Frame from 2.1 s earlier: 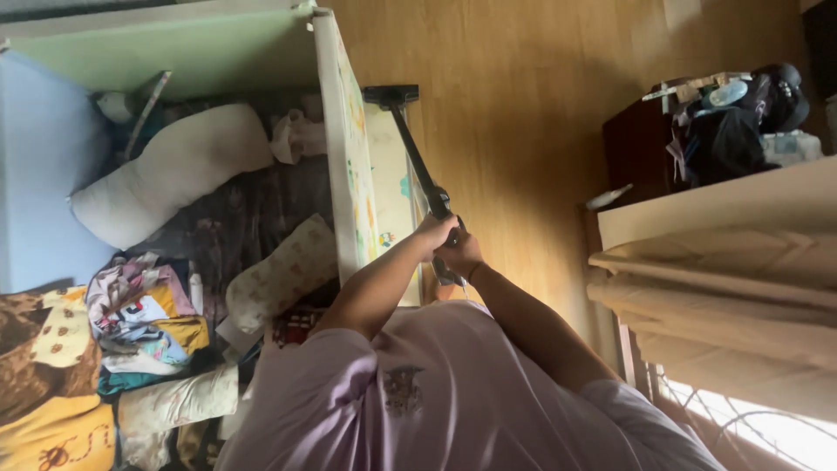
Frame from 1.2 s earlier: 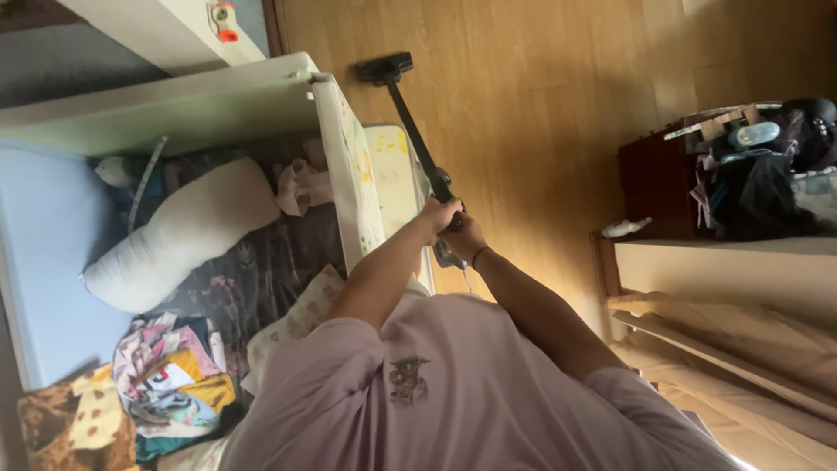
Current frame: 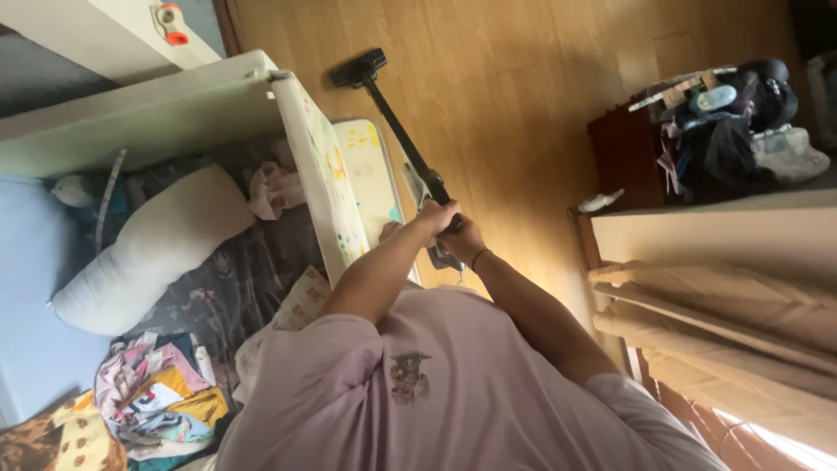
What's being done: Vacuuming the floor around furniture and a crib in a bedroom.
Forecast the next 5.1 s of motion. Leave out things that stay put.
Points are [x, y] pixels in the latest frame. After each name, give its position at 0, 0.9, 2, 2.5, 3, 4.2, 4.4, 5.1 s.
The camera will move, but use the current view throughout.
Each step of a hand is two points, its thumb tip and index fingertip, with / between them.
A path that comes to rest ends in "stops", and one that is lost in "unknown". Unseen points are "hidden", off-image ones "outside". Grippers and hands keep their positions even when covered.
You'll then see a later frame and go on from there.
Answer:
black stick vacuum cleaner: [420, 166] [442, 193] [400, 107] [423, 128] [492, 179] [499, 95] [496, 70] [519, 27]
left hand: [459, 204]/[455, 215] [480, 236]/[473, 246] [438, 151]/[432, 159] [457, 169]/[451, 178] [514, 229]/[506, 231] [508, 152]/[504, 153] [507, 125]/[501, 131] [532, 80]/[522, 87]
right hand: [435, 234]/[440, 226] [455, 264]/[459, 256] [410, 180]/[416, 179] [426, 195]/[434, 194] [478, 243]/[487, 238] [486, 154]/[486, 149] [485, 126]/[485, 123] [511, 78]/[509, 73]

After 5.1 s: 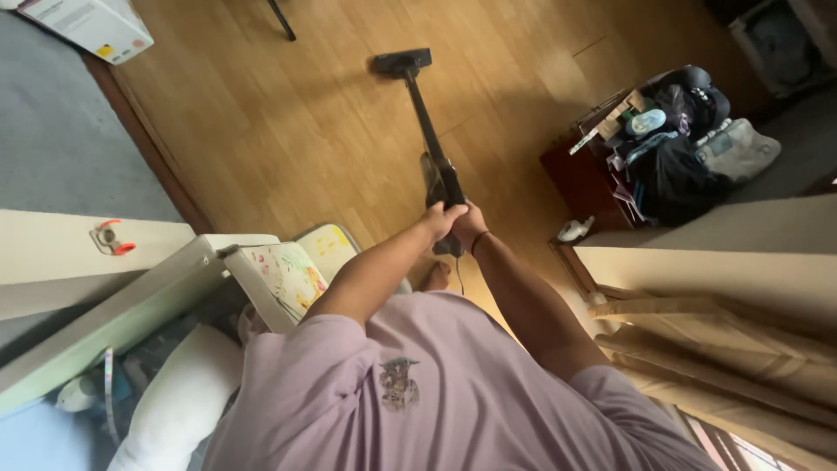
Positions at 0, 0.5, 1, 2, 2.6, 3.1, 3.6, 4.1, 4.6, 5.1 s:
black stick vacuum cleaner: [437, 157] [434, 104] [421, 70] [423, 68] [456, 85] [456, 75] [457, 39] [453, 50] [466, 97] [494, 173]
left hand: [466, 205]/[460, 204] [465, 165]/[458, 171] [449, 135]/[443, 144] [457, 130]/[434, 116] [478, 148]/[459, 127] [477, 140]/[456, 118] [476, 101]/[451, 82] [471, 120]/[454, 93] [478, 162]/[459, 128] [494, 239]/[479, 196]
right hand: [446, 204]/[443, 198] [445, 159]/[443, 156] [425, 133]/[428, 128] [427, 142]/[434, 139] [439, 156]/[452, 151] [440, 139]/[449, 139] [443, 103]/[449, 105] [437, 123]/[445, 120] [446, 162]/[454, 160] [463, 233]/[469, 230]

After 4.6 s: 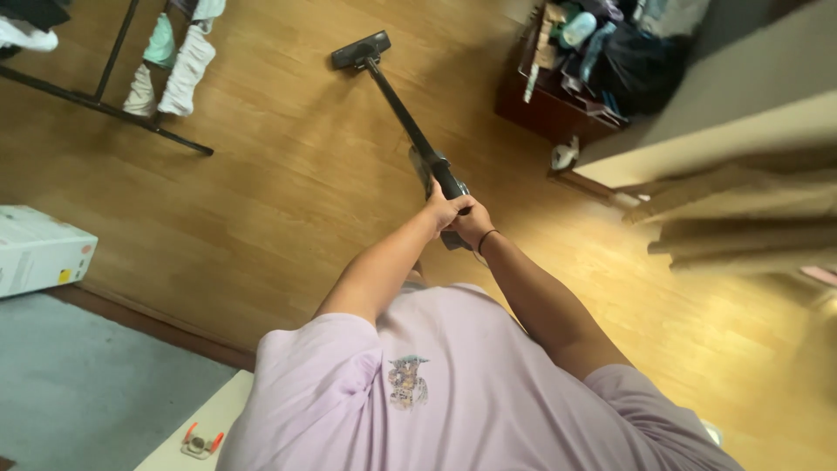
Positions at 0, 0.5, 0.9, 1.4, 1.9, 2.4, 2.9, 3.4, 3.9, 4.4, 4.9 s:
black stick vacuum cleaner: [422, 147] [490, 195] [510, 211] [491, 165] [471, 86] [472, 46] [482, 70] [499, 86] [510, 42] outside outside
left hand: [473, 199]/[432, 172] [530, 258]/[488, 220] [541, 273]/[503, 231] [505, 227]/[477, 187] [485, 150]/[459, 116] [489, 115]/[462, 86] [497, 135]/[470, 102] [521, 154]/[490, 122] [532, 118]/[498, 89] [538, 69]/[505, 46] [536, 73]/[503, 49]
right hand: [443, 213]/[447, 205] [495, 261]/[498, 253] [505, 275]/[507, 264] [469, 238]/[478, 226] [449, 164]/[456, 154] [455, 133]/[462, 124] [461, 152]/[469, 144] [483, 168]/[488, 163] [495, 130]/[503, 123] [500, 87]/[508, 80] [502, 81]/[511, 75]

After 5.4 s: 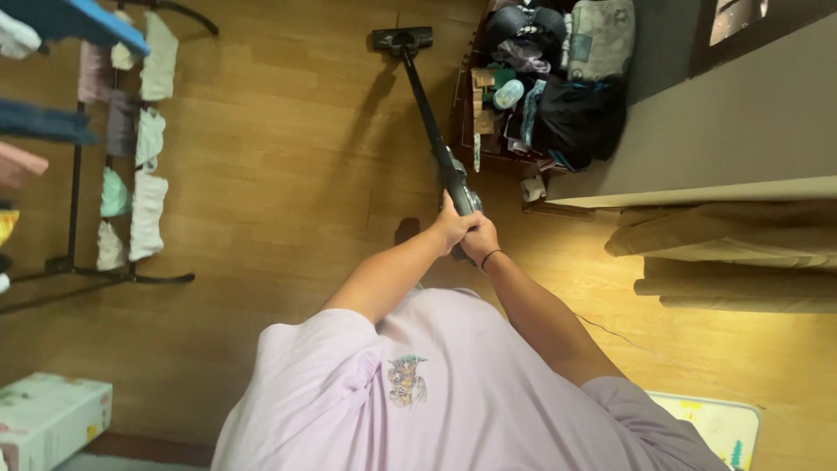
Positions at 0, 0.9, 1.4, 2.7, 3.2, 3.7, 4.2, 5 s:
black stick vacuum cleaner: [438, 147] [380, 188] [366, 132] [353, 92] [390, 128] [429, 190] [463, 232] [475, 266]
left hand: [481, 215]/[445, 189] [433, 234]/[397, 208] [425, 181]/[386, 168] [418, 147]/[381, 139] [434, 184]/[418, 180] [441, 212]/[443, 220] [471, 243]/[477, 250] [473, 259]/[477, 268]
right hand: [454, 226]/[458, 220] [409, 247]/[416, 243] [398, 201]/[403, 191] [395, 168]/[397, 155] [412, 214]/[418, 194] [434, 254]/[438, 229] [469, 286]/[474, 266] [484, 310]/[478, 303]

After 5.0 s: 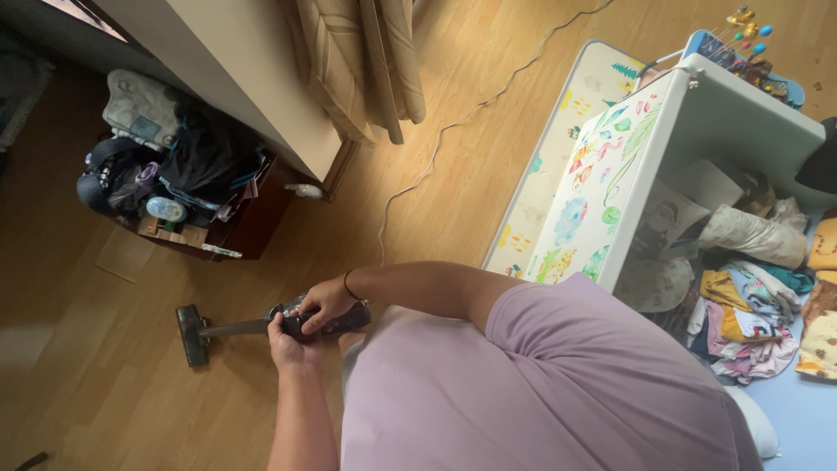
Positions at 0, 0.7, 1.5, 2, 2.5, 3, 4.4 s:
black stick vacuum cleaner: [272, 322] [268, 327] [251, 342] [248, 339] [245, 332] [271, 334] [565, 195]
left hand: [277, 314]/[290, 312] [294, 293]/[306, 290] [293, 294]/[305, 290] [282, 294]/[298, 289] [278, 294]/[300, 295] [323, 297]/[345, 288] [625, 246]/[628, 251]
right hand: [306, 334]/[308, 331] [316, 327]/[311, 309] [317, 318]/[315, 309] [311, 316]/[311, 308] [314, 305]/[319, 294] [374, 310]/[373, 296] [591, 285]/[598, 277]

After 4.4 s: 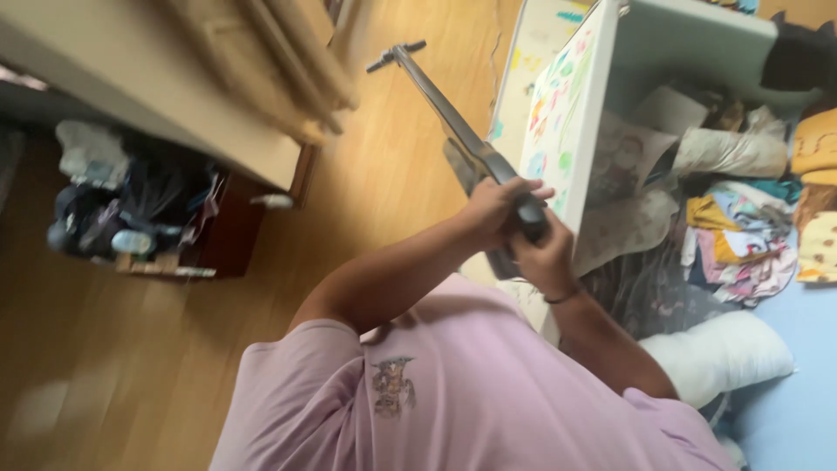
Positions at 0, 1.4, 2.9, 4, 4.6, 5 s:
black stick vacuum cleaner: [468, 144] outside outside outside outside outside
left hand: [534, 181]/[541, 186] outside outside outside outside outside
right hand: [512, 227]/[519, 218] outside outside outside outside outside

